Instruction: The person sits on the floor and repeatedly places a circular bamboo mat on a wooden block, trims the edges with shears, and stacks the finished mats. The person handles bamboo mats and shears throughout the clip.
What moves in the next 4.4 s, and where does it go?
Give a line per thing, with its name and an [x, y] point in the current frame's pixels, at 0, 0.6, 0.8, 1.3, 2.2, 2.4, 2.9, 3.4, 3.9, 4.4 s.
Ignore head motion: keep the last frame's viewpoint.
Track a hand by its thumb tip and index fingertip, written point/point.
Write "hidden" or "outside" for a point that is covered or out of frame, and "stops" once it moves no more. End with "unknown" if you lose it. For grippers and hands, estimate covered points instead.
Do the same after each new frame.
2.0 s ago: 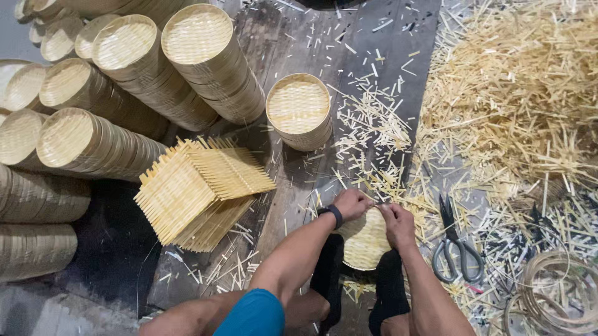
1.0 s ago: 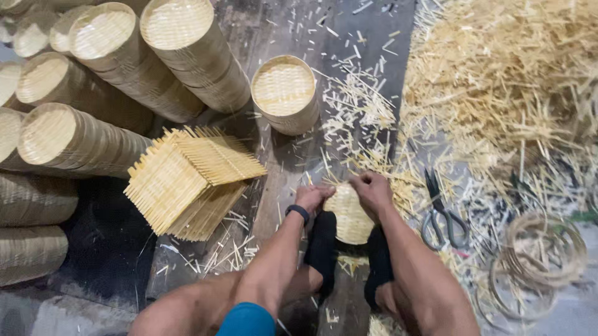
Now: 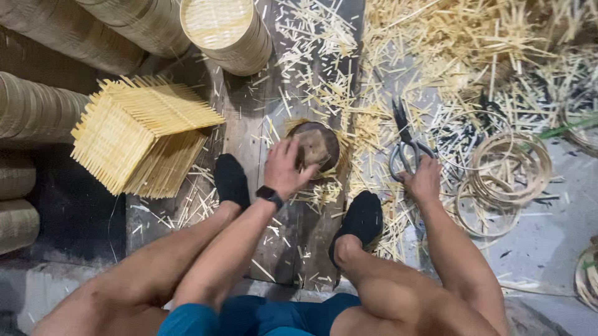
black metal shears: [406, 142] [406, 154] [401, 154] [382, 163] [379, 163] [371, 156] [374, 160] [376, 160] [373, 157] [369, 154]
round dark wooden block: [313, 148] [321, 145] [322, 147] [321, 146] [328, 154] [329, 156] [326, 156] [323, 153] [323, 154] [330, 157]
round rimmed bamboo mat: [313, 149] [321, 146] [322, 147] [320, 147] [328, 154] [329, 156] [326, 156] [323, 153] [323, 154] [330, 157]
left hand: [313, 172]/[300, 145] [331, 169]/[332, 137] [328, 169]/[328, 136] [329, 166]/[313, 132] [324, 175]/[333, 139] [321, 173]/[336, 140] [328, 177]/[323, 136] [331, 176]/[317, 135] [331, 170]/[314, 135] [322, 176]/[336, 140]
right hand: [401, 174]/[420, 160] [390, 179]/[404, 182] [384, 167]/[388, 176] [365, 178]/[379, 183] [384, 172]/[399, 169] [376, 169]/[393, 164] [381, 171]/[396, 166] [382, 169]/[396, 162] [379, 168]/[396, 159] [375, 167]/[395, 156]

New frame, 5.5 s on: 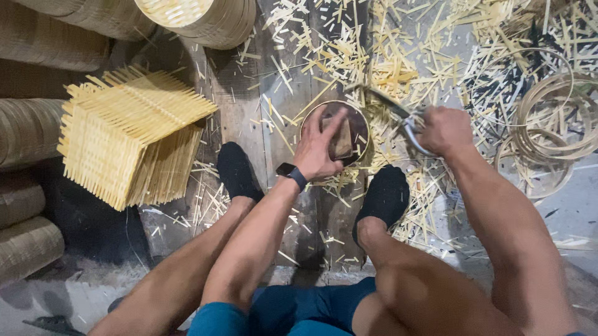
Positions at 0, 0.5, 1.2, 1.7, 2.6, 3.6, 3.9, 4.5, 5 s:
black metal shears: [405, 117] [430, 105] stops
round dark wooden block: [335, 133] [350, 141] [352, 139] [351, 135] [355, 142] [417, 141] [415, 140] [413, 140] [359, 123]
round rimmed bamboo mat: [335, 133] [348, 141] [351, 140] [351, 136] [348, 125] [260, 13] outside outside outside
left hand: [337, 159]/[337, 108] [336, 113]/[334, 110] [321, 142]/[317, 142] [325, 151]/[331, 153] [333, 130]/[334, 122] [262, 79]/[272, 69] [186, 15]/[193, 5] [185, 24]/[193, 9] [241, 58]/[226, 36]
right hand: [413, 128]/[428, 122] [381, 130]/[388, 119] [381, 146]/[380, 149] [376, 153]/[376, 160] [360, 141]/[367, 139] [413, 139]/[440, 124] [412, 138]/[440, 121] [411, 137]/[437, 120] [385, 117]/[384, 98]

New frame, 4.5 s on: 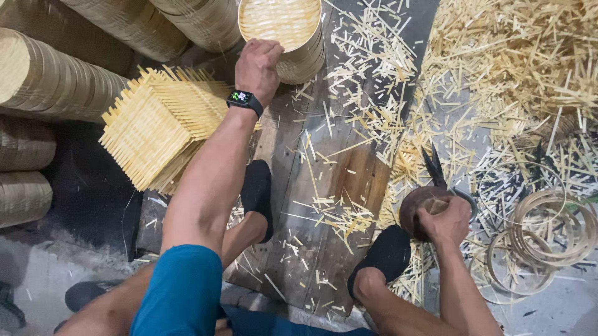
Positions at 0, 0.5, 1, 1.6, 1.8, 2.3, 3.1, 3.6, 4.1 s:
round dark wooden block: [426, 212] [394, 184] [354, 186] [351, 185] [351, 185] [351, 185] [351, 185] hidden hidden
rectangular woven bamboo mat: [194, 101] [194, 101] [194, 101] [194, 101] [194, 101] [195, 102] [304, 136] [353, 175] [347, 176]
left hand: [269, 58]/[281, 49] [302, 98]/[296, 77] [327, 140]/[328, 131] [272, 56]/[282, 49] [270, 58]/[280, 51] [252, 116]/[242, 92] [307, 174]/[312, 166] [323, 174]/[316, 163] [325, 178]/[320, 168]
right hand: [421, 209]/[447, 200] [413, 185]/[413, 168] [375, 188]/[376, 193] [386, 205]/[380, 210] [386, 205]/[380, 209] [390, 207]/[382, 214] [408, 195]/[392, 195] [381, 190]/[386, 182] [423, 192]/[436, 189]

